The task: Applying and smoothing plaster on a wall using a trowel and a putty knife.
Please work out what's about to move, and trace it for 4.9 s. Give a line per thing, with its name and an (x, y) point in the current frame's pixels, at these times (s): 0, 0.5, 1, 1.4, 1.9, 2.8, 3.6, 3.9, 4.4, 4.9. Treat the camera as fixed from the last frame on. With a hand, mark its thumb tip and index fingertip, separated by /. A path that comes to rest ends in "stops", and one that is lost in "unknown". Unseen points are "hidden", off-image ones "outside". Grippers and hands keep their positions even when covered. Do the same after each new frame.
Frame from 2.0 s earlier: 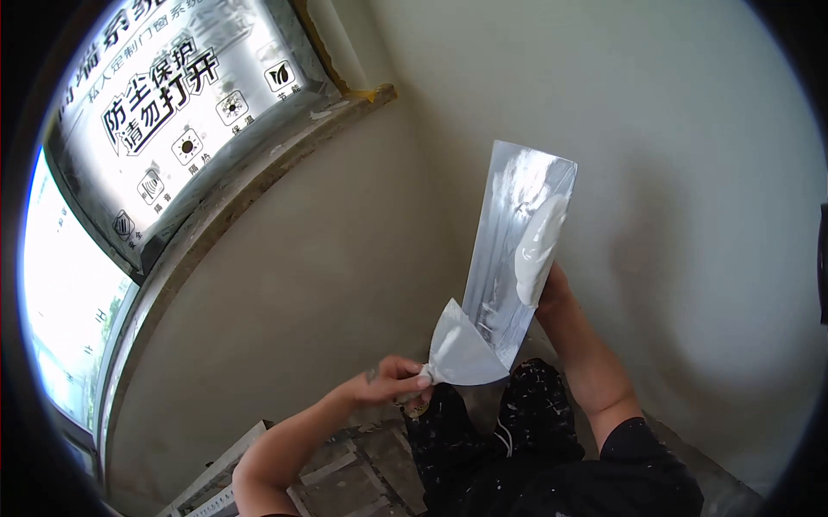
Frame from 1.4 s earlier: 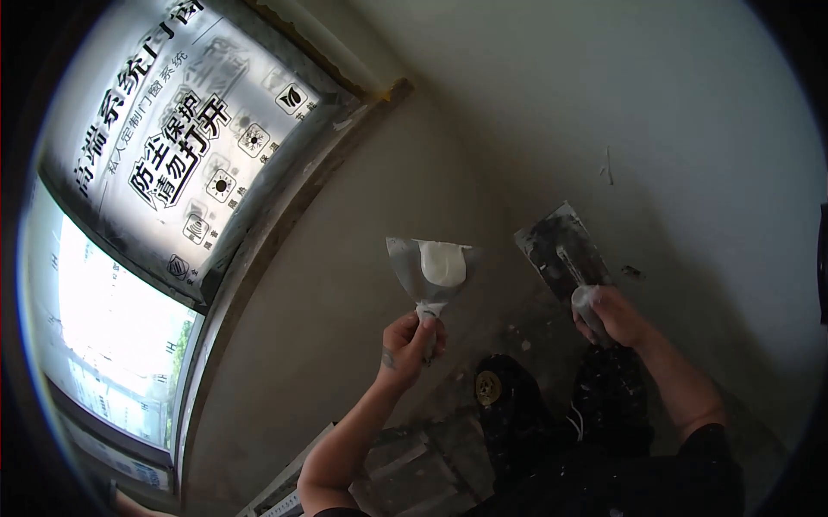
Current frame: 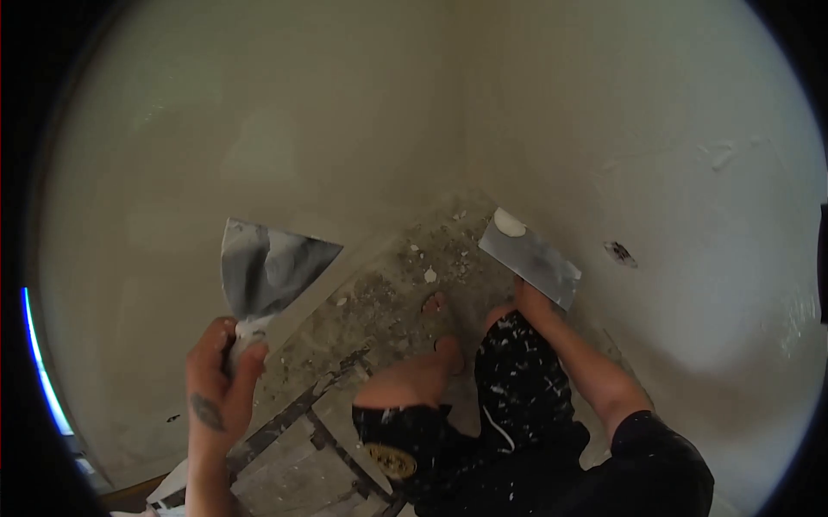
wide metal putty knife: (267, 275) (277, 288) (288, 301) (292, 280) (277, 305) (385, 370) (261, 277) (270, 283) (308, 327) (328, 333)
rectangular steel plastering trowel: (530, 258) (495, 221) (493, 205) (509, 167) (522, 70) (518, 233) (512, 247) (493, 282) (504, 256) (487, 186)
left hand: (256, 347)/(249, 347) (280, 333)/(271, 326) (287, 339)/(282, 325) (277, 365)/(262, 361) (269, 377)/(271, 375) (342, 432)/(348, 429) (257, 353)/(272, 361) (268, 357)/(271, 356) (278, 373)/(263, 352) (289, 377)/(278, 356)
right hand: (515, 275)/(519, 265) (477, 228)/(485, 220) (475, 215)/(488, 201) (484, 182)/(499, 165) (496, 90)/(506, 79) (470, 321)/(465, 240) (506, 324)/(499, 298) (499, 338)/(493, 290) (497, 284)/(493, 262) (467, 202)/(477, 184)

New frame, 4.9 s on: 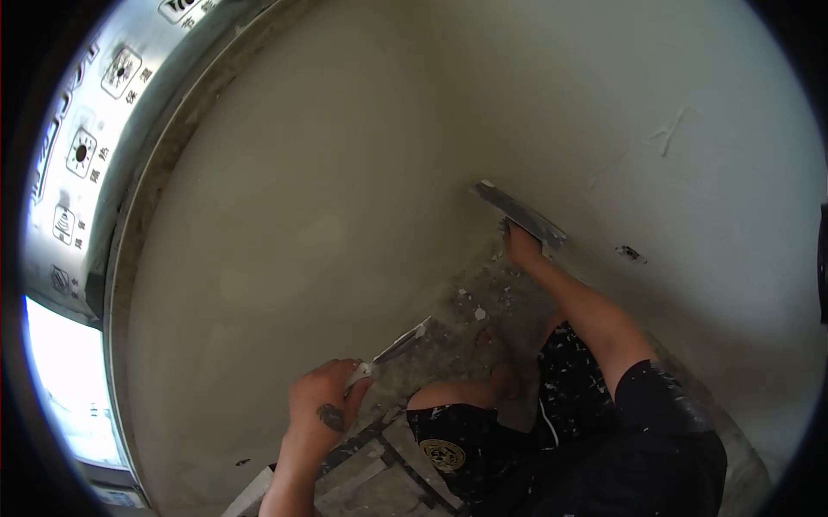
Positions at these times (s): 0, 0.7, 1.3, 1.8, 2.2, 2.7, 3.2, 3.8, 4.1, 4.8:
wide metal putty knife: (399, 344) (414, 355) (424, 333) (401, 313) (403, 311) (443, 350) (410, 341) (424, 347) (423, 351) (409, 373)
rectangular steel plastering trowel: (519, 216) (507, 122) (529, 212) (504, 311) (532, 310) (530, 334) (533, 231) (559, 157) (527, 219) (502, 124)
left hand: (367, 382)/(357, 366) (377, 391)/(367, 381) (393, 380)/(380, 386) (376, 371)/(381, 384) (382, 361)/(381, 374) (391, 385)/(386, 366) (372, 382)/(363, 371) (383, 388)/(374, 376) (386, 388)/(372, 382) (378, 403)/(365, 395)
right hand: (504, 233)/(510, 216) (489, 143)/(499, 140) (546, 226)/(554, 216) (529, 312)/(527, 319) (533, 357)/(526, 326) (527, 356)/(515, 330) (521, 254)/(527, 233) (531, 192)/(536, 167) (511, 236)/(514, 223) (481, 154)/(499, 134)

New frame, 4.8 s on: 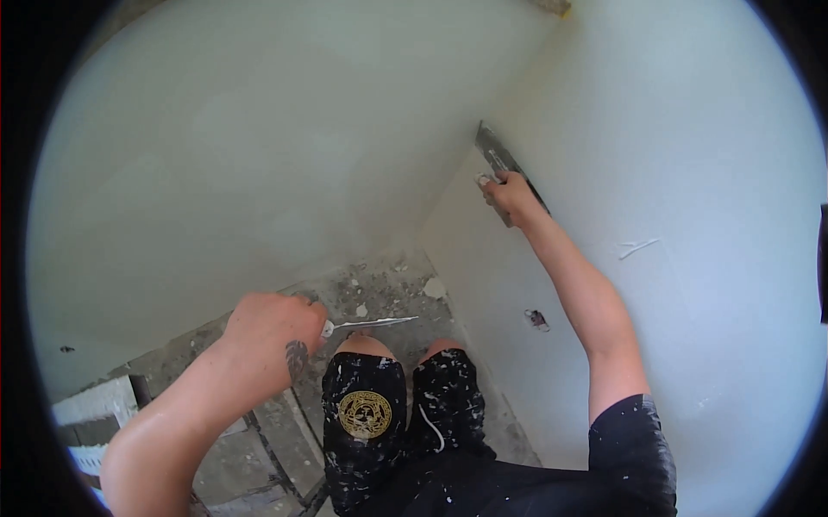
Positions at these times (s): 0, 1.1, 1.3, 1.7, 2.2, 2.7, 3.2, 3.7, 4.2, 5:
wide metal putty knife: (369, 323) (362, 287) (404, 293) (378, 275) (426, 289) (376, 310) (363, 313) (585, 343) (597, 237) (472, 244)
rectangular steel plastering trowel: (506, 169) (574, 110) (543, 224) (418, 321) (462, 286) (450, 252) (522, 250) (640, 424) (589, 356) hidden
left hand: (316, 345)/(304, 331) (317, 317)/(300, 308) (348, 326)/(334, 332) (344, 328)/(346, 345) (370, 330)/(360, 347) (334, 334)/(329, 345) (340, 349)/(323, 387) (604, 447)/(558, 485) (608, 284)/(586, 323) (579, 379)/(558, 386)
right hand: (479, 179)/(494, 174) (576, 157)/(577, 150) (548, 233)/(547, 222) (431, 309)/(431, 296) (454, 302)/(457, 302) (464, 268)/(467, 269) (541, 252)/(532, 270) (647, 447)/(639, 421) (614, 301)/(583, 280) outside

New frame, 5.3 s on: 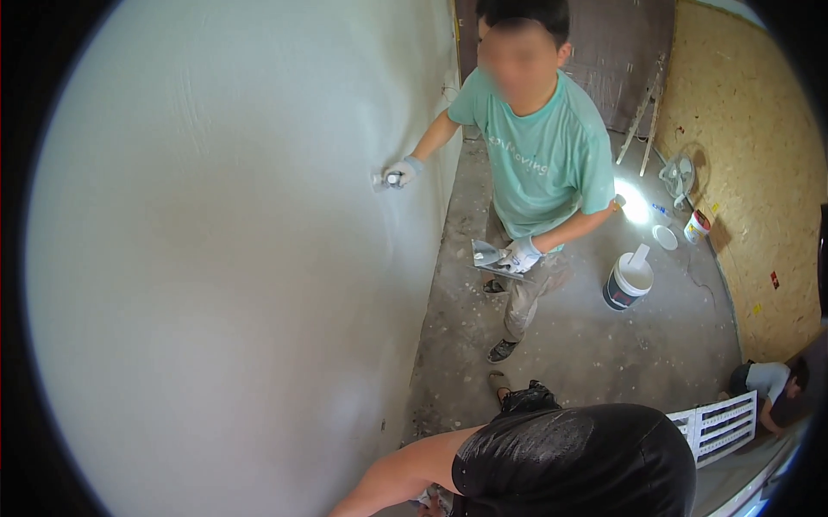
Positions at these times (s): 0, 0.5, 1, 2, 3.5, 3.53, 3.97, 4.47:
wide metal putty knife: (433, 498) (435, 488) (445, 498) (425, 504) (447, 404) (449, 396) (494, 324) (546, 293)
rectangular steel plastering trowel: hidden hidden outside outside (426, 406) (429, 400) hidden hidden
left hand: (428, 465)/(425, 460) (446, 483)/(441, 489) (462, 499)/(460, 501) (452, 499)/(458, 506) (464, 413)/(457, 409) (468, 401)/(461, 397) (512, 331)/(509, 322) (564, 203)/(560, 204)
right hand: outside outside outside (407, 509)/(399, 506) (574, 363)/(576, 370) (576, 357)/(577, 363) (627, 326)/(626, 330) (660, 358)/(658, 363)

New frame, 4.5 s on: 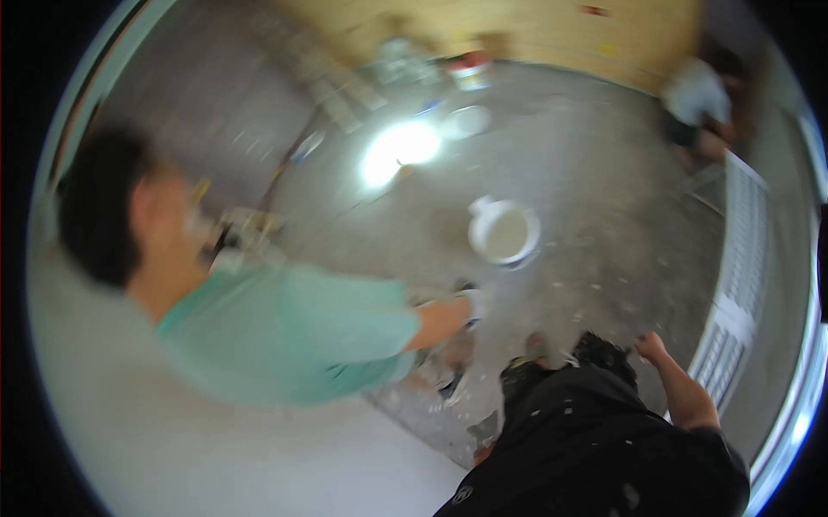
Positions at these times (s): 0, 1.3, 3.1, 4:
wide metal putty knife: (484, 430) (516, 219) (609, 354) (587, 402)
rectangular steel plastering trowel: hidden (558, 232) (547, 209) (504, 284)
left hand: (384, 343)/(382, 343) (539, 222)/(544, 226) (627, 328)/(632, 327) (601, 386)/(607, 380)
right hand: (635, 341)/(637, 340) (569, 211)/(567, 213) (545, 209)/(535, 202) (505, 286)/(490, 279)

